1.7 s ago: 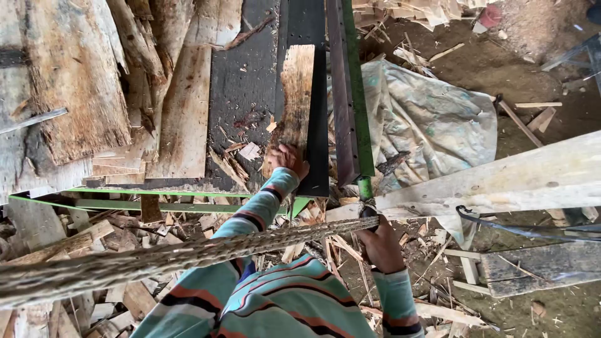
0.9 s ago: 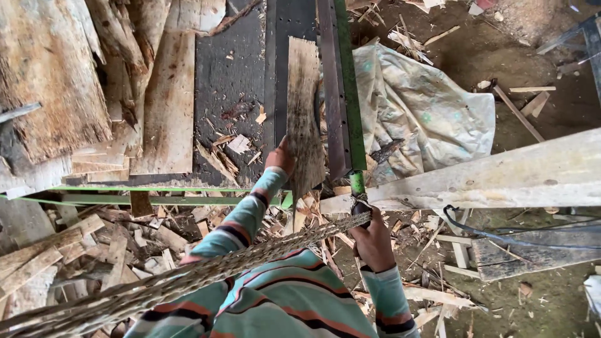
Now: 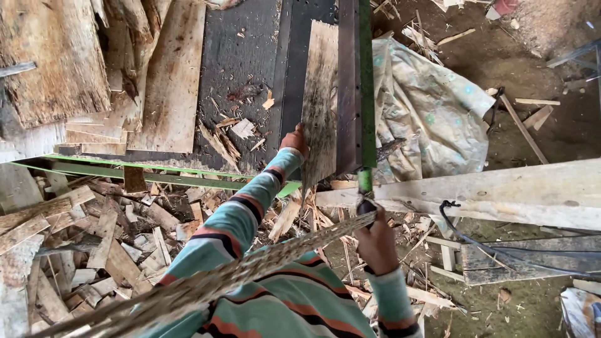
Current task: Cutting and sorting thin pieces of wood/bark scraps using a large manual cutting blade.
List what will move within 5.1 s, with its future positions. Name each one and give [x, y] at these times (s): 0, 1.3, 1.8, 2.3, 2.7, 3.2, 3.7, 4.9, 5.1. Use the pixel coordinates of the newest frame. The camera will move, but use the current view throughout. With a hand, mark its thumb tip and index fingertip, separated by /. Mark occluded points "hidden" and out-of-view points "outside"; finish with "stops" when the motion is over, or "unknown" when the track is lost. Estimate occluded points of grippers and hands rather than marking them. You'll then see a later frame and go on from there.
narrow wood veneer strip: [320, 105] [230, 103] [240, 120] [232, 126] [224, 137] hidden hidden hidden hidden
long cutter blade with green lever handle: [356, 89] [355, 94] [374, 95] [347, 102] [346, 88] [340, 55] [327, 52] [336, 51] [333, 55]
long orange-brown veneer sheet: [52, 52] [52, 52] [52, 52] [52, 52] [52, 52] [52, 52] [52, 52] [29, 124] outside
left hand: [305, 144]/[299, 125] [268, 120]/[270, 123] [272, 124]/[267, 136] [268, 128]/[267, 134] [274, 167]/[261, 154] outside [140, 153]/[148, 145] [211, 207]/[222, 203] [175, 204]/[175, 201]
right hand: [357, 220]/[369, 206] [363, 229]/[365, 216] [384, 216]/[393, 195] [334, 222]/[342, 218] [358, 221]/[363, 213] [360, 223]/[368, 229] [358, 222]/[365, 223] [366, 229]/[377, 224] [363, 232]/[373, 225]

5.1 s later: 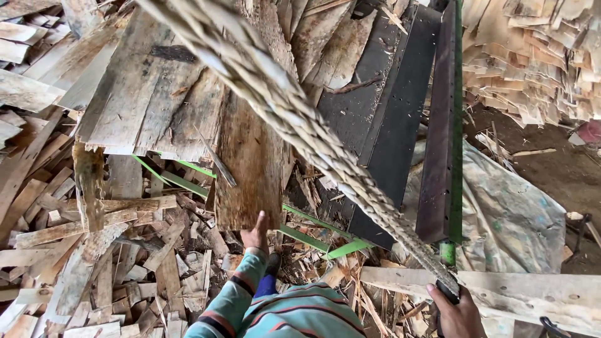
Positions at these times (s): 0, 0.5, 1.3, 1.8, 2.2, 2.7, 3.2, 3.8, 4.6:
long cutter blade with green lever handle: [445, 127] [447, 128] [457, 136] [467, 141] [467, 141] [467, 141] [467, 141] [467, 141] [448, 150]
long orange-brown veneer sheet: [254, 117] [263, 93] [376, 163] [375, 165] [381, 166] [439, 146] [387, 142] [399, 138] [403, 133]
left hand: [262, 213]/[257, 211] [255, 194]/[261, 209] [326, 259]/[325, 229] [313, 241]/[317, 238] [317, 248]/[313, 229] [374, 244]/[381, 242] [297, 217]/[311, 224] [342, 213]/[342, 210] [357, 200]/[355, 190]
right hand: [433, 289]/[441, 287] [430, 285]/[445, 287] [435, 277]/[443, 273] [398, 290]/[389, 279] [355, 269]/[362, 258] [384, 273]/[389, 271] [375, 274]/[386, 252] [462, 278]/[484, 265] [417, 281]/[426, 269]

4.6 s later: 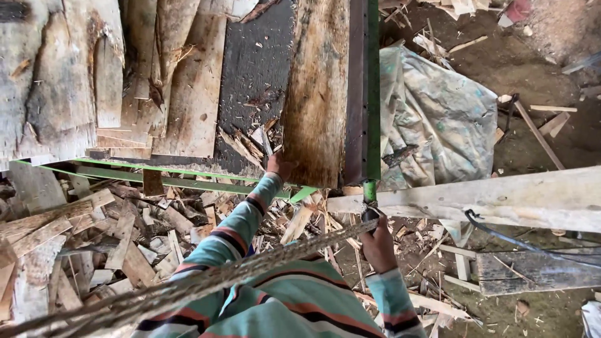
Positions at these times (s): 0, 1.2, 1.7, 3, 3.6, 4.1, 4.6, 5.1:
long cutter blade with green lever handle: [362, 89] [364, 86] [372, 69] [375, 71] [366, 71] [367, 81] [372, 77] [369, 75]
long orange-brown veneer sheet: [317, 80] [295, 86] [296, 94] [307, 101] [308, 101] [310, 88] stops
left hand: [298, 162]/[294, 152] [260, 188]/[250, 179] [306, 193]/[295, 164] [275, 193]/[271, 172] [282, 196]/[275, 174] [286, 176]/[280, 157] stops
right hand: [364, 230]/[371, 215] [365, 232]/[372, 220] [366, 232]/[374, 223] [371, 232]/[380, 215] [377, 230]/[369, 224] [378, 236]/[377, 231] [392, 233]/[394, 220] [383, 226]/[384, 221]

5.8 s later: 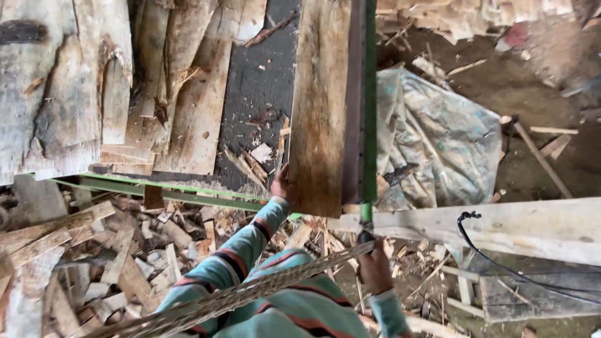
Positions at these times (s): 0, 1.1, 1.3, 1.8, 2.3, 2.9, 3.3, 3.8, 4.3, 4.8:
long cutter blade with green lever handle: [361, 99] [357, 106] [360, 105] [368, 104] [385, 113] [385, 113] [385, 113] [385, 113] [375, 83] [375, 89]
long orange-brown veneer sheet: [319, 99] [322, 87] [324, 85] [305, 94] [303, 109] [304, 121] [298, 107] [261, 120] [233, 139] [161, 138]
left hand: [296, 180]/[289, 158] [298, 153]/[293, 135] [298, 155]/[294, 137] [273, 176]/[271, 158] [262, 206]/[266, 192] [260, 200]/[272, 190] [260, 181]/[275, 174] [215, 222]/[229, 222] [197, 224]/[204, 213] [111, 193]/[121, 187]
right hand: [356, 243]/[362, 237] [344, 235]/[352, 231] [344, 238]/[351, 230] [360, 238]/[371, 228] [346, 234]/[343, 221] [334, 222]/[332, 219] [377, 265]/[369, 264] [369, 250]/[364, 245] [389, 255]/[380, 238] [380, 257]/[384, 246]

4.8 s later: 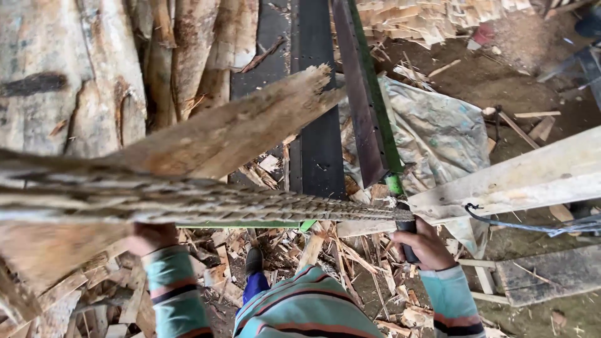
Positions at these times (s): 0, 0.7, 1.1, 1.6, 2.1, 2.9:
long cutter blade with green lever handle: [363, 89] [367, 109] [363, 115] [380, 96] [354, 114] [361, 92]
long orange-brown veneer sheet: [178, 160] [194, 142] [196, 144] [203, 142] [189, 145] [175, 167]
left hand: [138, 214]/[145, 209] [102, 150]/[121, 133] [153, 150]/[153, 145] [160, 151]/[159, 152] [168, 153]/[171, 150] [217, 170]/[211, 161]
right hand: [394, 237]/[395, 228] [387, 246]/[389, 238] [384, 248]/[384, 229] [416, 217]/[419, 210] [360, 244]/[365, 232] [387, 240]/[382, 236]

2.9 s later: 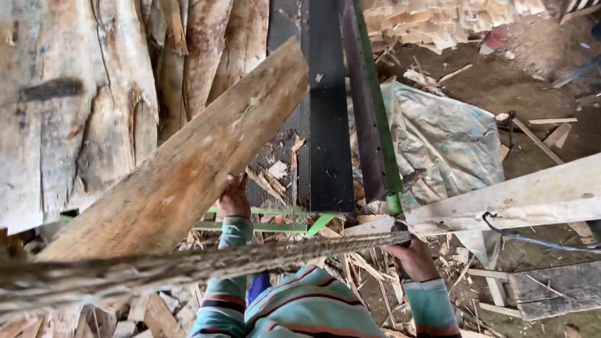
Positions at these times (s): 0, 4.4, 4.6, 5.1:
long cutter blade with green lever handle: [368, 103] [290, 79] stops
long orange-brown veneer sheet: [183, 174] outside stops
wide grey veneer sheet with dark knot: [52, 108] [71, 122] [83, 117] [55, 114]
left hand: [224, 178]/[218, 168] [38, 237]/[42, 238] [42, 223]/[46, 227] [18, 210]/[29, 218]
right hand: [392, 251]/[386, 247] [295, 255]/[300, 243] [276, 255]/[282, 244] [117, 207]/[136, 185]

